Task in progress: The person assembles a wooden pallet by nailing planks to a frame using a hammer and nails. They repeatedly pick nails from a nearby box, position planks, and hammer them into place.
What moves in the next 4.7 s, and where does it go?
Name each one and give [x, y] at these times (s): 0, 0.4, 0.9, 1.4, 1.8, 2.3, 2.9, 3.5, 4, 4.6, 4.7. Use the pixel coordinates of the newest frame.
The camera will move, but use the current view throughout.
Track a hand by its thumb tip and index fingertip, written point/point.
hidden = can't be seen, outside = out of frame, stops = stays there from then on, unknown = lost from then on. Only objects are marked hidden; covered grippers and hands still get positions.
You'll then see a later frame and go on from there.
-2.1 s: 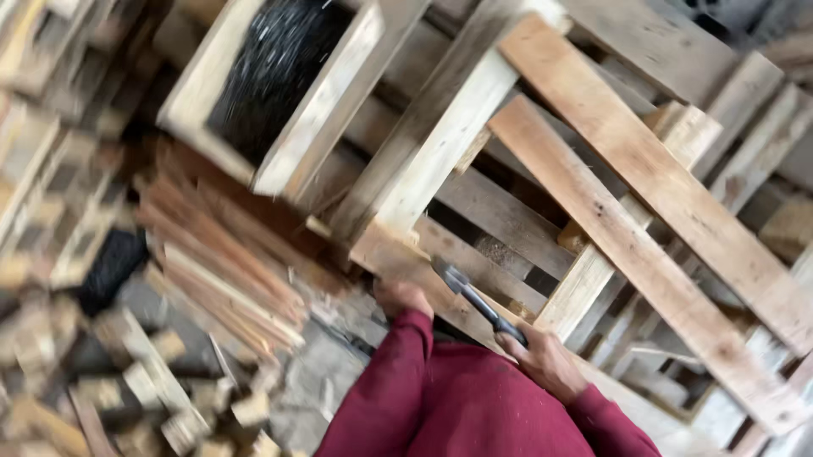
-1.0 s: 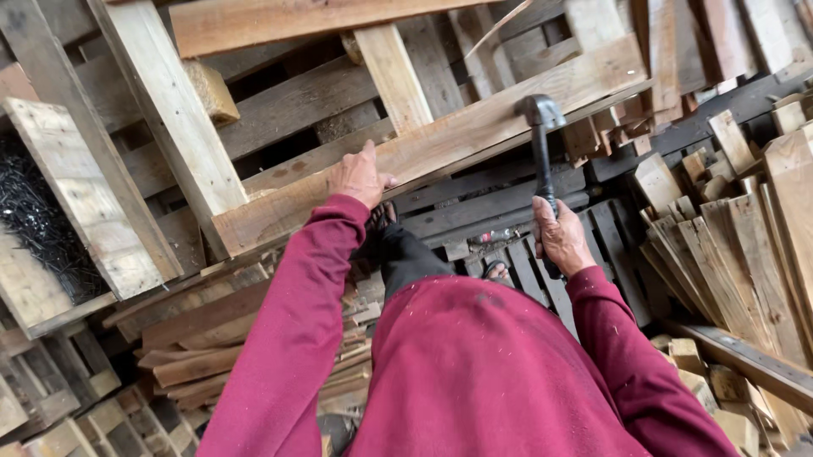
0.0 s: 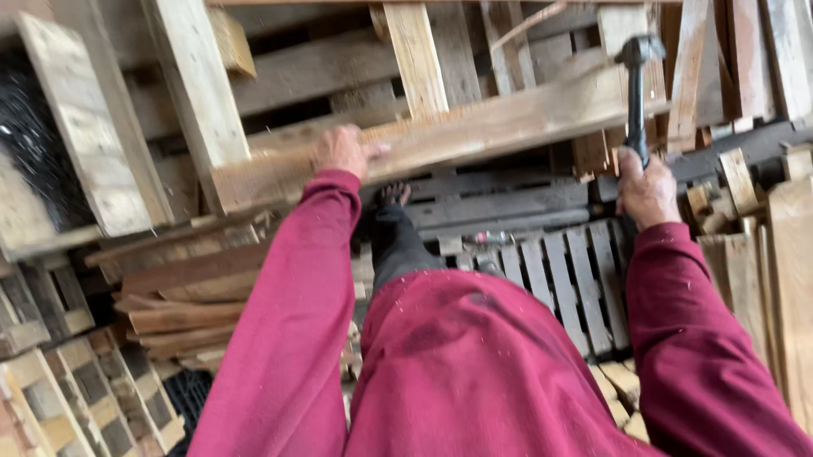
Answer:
claw hammer with black grip: [636, 108] [614, 112] [425, 244] [419, 217] [453, 259] [495, 197] [551, 200] [601, 173] [557, 217] [488, 180] [489, 180]
handful of nails: hidden hidden hidden hidden hidden hidden hidden hidden hidden [385, 127] [360, 122]
left hand: [392, 149]/[360, 147] [384, 143]/[349, 121] [398, 108]/[392, 113] [415, 129]/[399, 131] [414, 130]/[392, 113] [434, 189]/[408, 124] [437, 184]/[411, 125] [438, 179]/[410, 120] [443, 166]/[415, 105] [390, 112]/[390, 114] [352, 101]/[363, 104]
right hand: [620, 144]/[620, 168] [595, 152]/[604, 165] [454, 279]/[469, 268] [442, 248]/[463, 240] [467, 297]/[478, 292] [497, 246]/[497, 262] [590, 249]/[606, 246] [617, 196]/[651, 202] [562, 250]/[565, 266] [495, 210]/[490, 230] [496, 211]/[493, 231]

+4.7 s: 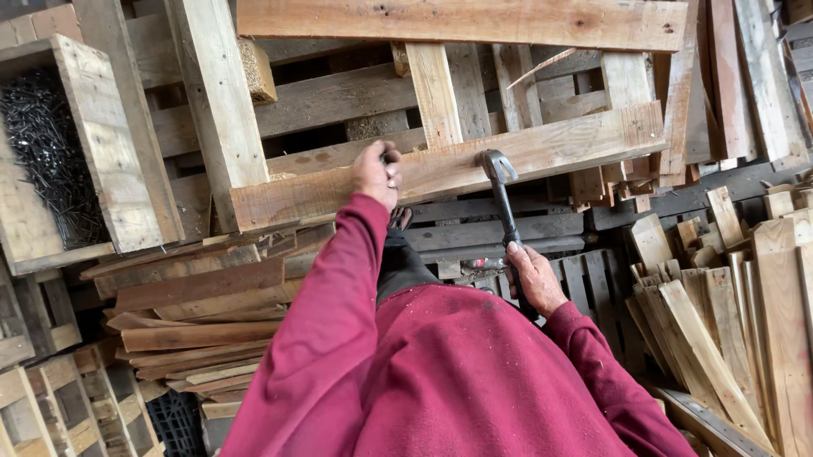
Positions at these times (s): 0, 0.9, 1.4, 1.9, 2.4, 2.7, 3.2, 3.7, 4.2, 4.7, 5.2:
claw hammer with black grip: [506, 216] [510, 209] [502, 227] [508, 244] [525, 238] [524, 223] [547, 206] [539, 214] [544, 197] [507, 227] [504, 235]
handful of nails: [386, 157] [429, 204] [428, 159] [448, 179] [453, 185] [453, 181] [416, 136] [415, 136] [406, 130] [401, 132] [407, 137]
left hand: [380, 138]/[390, 141] [432, 171]/[443, 180] [450, 150]/[448, 152] [464, 184]/[461, 176] [462, 190]/[463, 181] [466, 186]/[467, 178] [423, 128]/[419, 132] [419, 126]/[418, 129] [413, 118]/[411, 125] [402, 120]/[403, 126] [411, 124]/[411, 133]
right hand: [513, 246]/[508, 264] [510, 242]/[502, 257] [497, 266]/[494, 276] [500, 282]/[493, 297] [509, 284]/[499, 293] [518, 265]/[510, 280] [541, 265]/[529, 276] [544, 246]/[537, 265] [551, 253]/[542, 272] [519, 263]/[512, 291] [510, 264]/[509, 285]

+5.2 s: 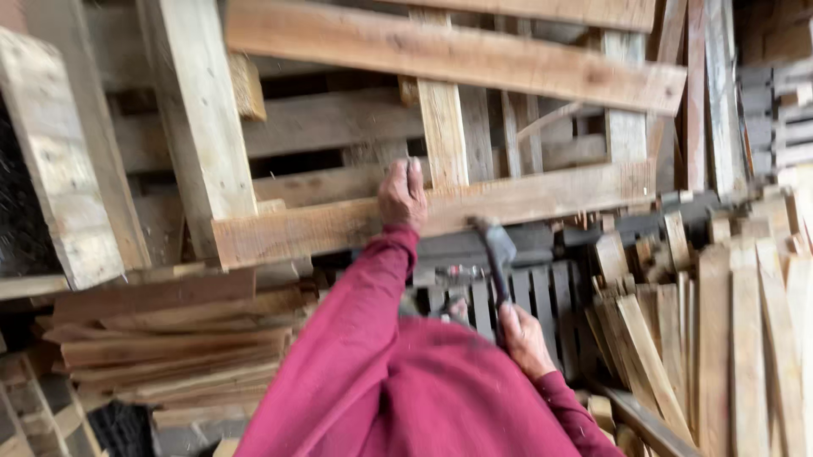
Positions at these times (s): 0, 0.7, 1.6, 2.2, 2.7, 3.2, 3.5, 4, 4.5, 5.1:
claw hammer with black grip: [498, 273] [504, 299] [513, 255] [528, 246] [496, 256] [529, 248] [591, 229] [672, 283] [515, 247] [465, 162]
handful of nails: [410, 171] [413, 179] [387, 172] [392, 174] [396, 162] [396, 159] [397, 155] [400, 151] [396, 157] [360, 191]
left hand: [416, 159]/[414, 166] [418, 172]/[422, 169] [390, 164]/[388, 162] [401, 173]/[394, 159] [405, 159]/[398, 152] [408, 151]/[404, 153] [401, 146]/[400, 144] [404, 149]/[400, 138] [401, 151]/[400, 143] [368, 180]/[368, 186]
right hand: [503, 303]/[499, 323] [499, 328]/[493, 338] [558, 250]/[566, 261] [549, 266]/[559, 274] [498, 300]/[499, 305] [514, 282]/[522, 293] [559, 295]/[543, 290] [621, 317]/[583, 288] [505, 300]/[513, 299] [524, 159]/[530, 132]

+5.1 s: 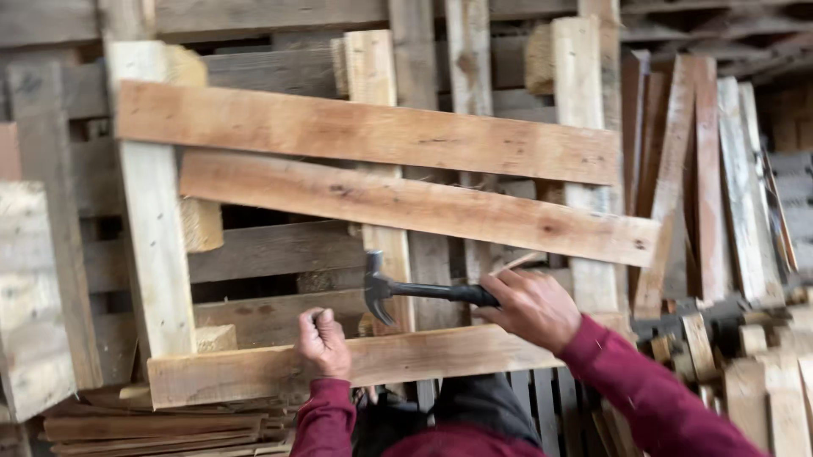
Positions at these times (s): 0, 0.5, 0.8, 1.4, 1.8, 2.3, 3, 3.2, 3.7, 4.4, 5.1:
claw hammer with black grip: [432, 292] [463, 305] [463, 305] [463, 305] [463, 305] [463, 305] [463, 305] [463, 305] [463, 305] [463, 305] [439, 290]
handful of nails: [318, 321] [309, 273] [306, 209] [299, 75] hidden hidden hidden hidden hidden [493, 94] [390, 211]
wide orange-brown plank: [368, 132] [382, 145] [370, 161] [357, 97] [371, 73] [392, 65] [402, 56] [407, 56] [399, 54] [371, 61] [382, 42]
left hand: [327, 310]/[328, 314] [319, 255]/[317, 257] [369, 163]/[342, 135] [337, 79]/[306, 53] [527, 76]/[509, 44] [569, 55]/[553, 42] [545, 114]/[536, 51] [548, 110]/[540, 47] [559, 107]/[546, 41] [477, 55]/[502, 74] [378, 186]/[390, 178]
right hand: [479, 315]/[486, 287] [555, 178]/[581, 153] [576, 184]/[598, 181] [569, 81]/[577, 77] [553, 112]/[566, 108] [570, 113]/[576, 92] [576, 91]/[577, 86] [577, 92]/[577, 87] [585, 93]/[583, 91] [590, 84]/[595, 73] [481, 301]/[466, 269]

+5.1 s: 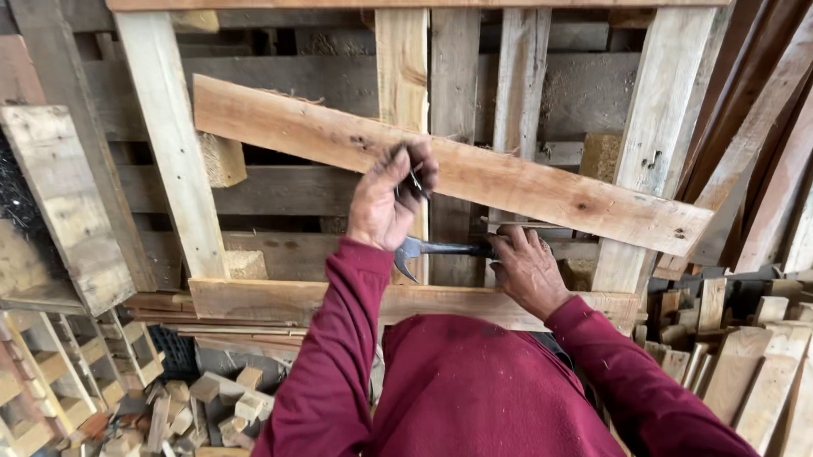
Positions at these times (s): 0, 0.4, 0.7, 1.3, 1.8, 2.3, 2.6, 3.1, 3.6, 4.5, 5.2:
claw hammer with black grip: [457, 250] [465, 247] [471, 264] [657, 120] [683, 132] outside outside outside outside [670, 109] [623, 82]
handful of nails: [412, 184] [431, 184] [444, 159] outside outside outside outside outside outside outside [122, 17]
wide orange-brown plank: [413, 4] [413, 4] [413, 4] outside outside outside outside outside outside outside outside
left hand: [401, 154]/[415, 145] [418, 156]/[428, 156] [433, 126]/[443, 131] outside outside outside outside outside outside outside outside
right hand: [498, 269]/[488, 236] [500, 265]/[498, 242] [524, 292]/[528, 273] [654, 179]/[651, 186] [682, 167]/[656, 176] [787, 120]/[741, 127] outside outside outside/[800, 95] [678, 161]/[691, 173] [573, 138]/[586, 158]

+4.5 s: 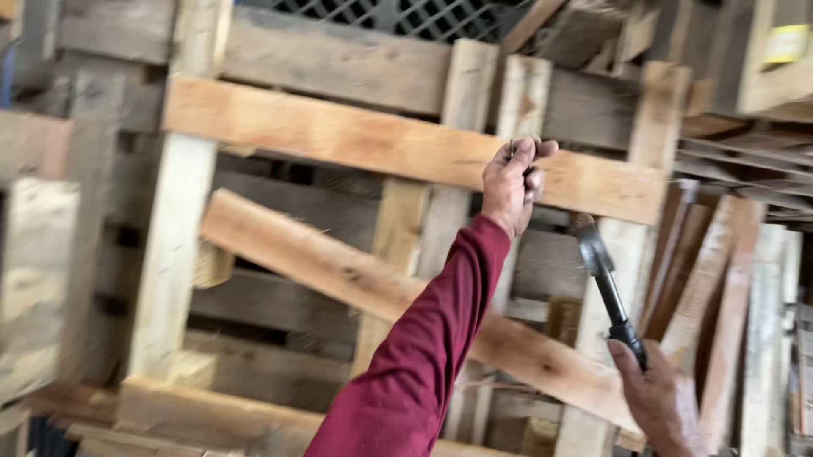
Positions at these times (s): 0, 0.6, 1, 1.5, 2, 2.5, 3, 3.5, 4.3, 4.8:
claw hammer with black grip: [610, 298] [567, 270] [326, 146] [264, 73] [254, 58] [321, 99] [349, 184] [333, 175] [288, 123] [313, 117]
handful of nails: [521, 157] [163, 144] [207, 128] [196, 133] [197, 136] [191, 145] [130, 111] [198, 94] [210, 92] [180, 90]
left hand: [528, 133]/[536, 139] [172, 127]/[181, 133] [209, 116]/[206, 116] [201, 122]/[192, 117] [203, 127]/[195, 119] [202, 130]/[194, 125] [147, 97]/[161, 106] [207, 85]/[204, 83] [216, 80]/[210, 78] [191, 74]/[197, 72]
right hand: [619, 347]/[631, 359] [530, 309]/[541, 327] [327, 185]/[343, 205] [273, 82]/[312, 90] [271, 69]/[308, 70] [335, 102]/[357, 142] [338, 224]/[350, 232] [323, 222]/[339, 231] [286, 173]/[301, 184] [306, 166]/[318, 183]

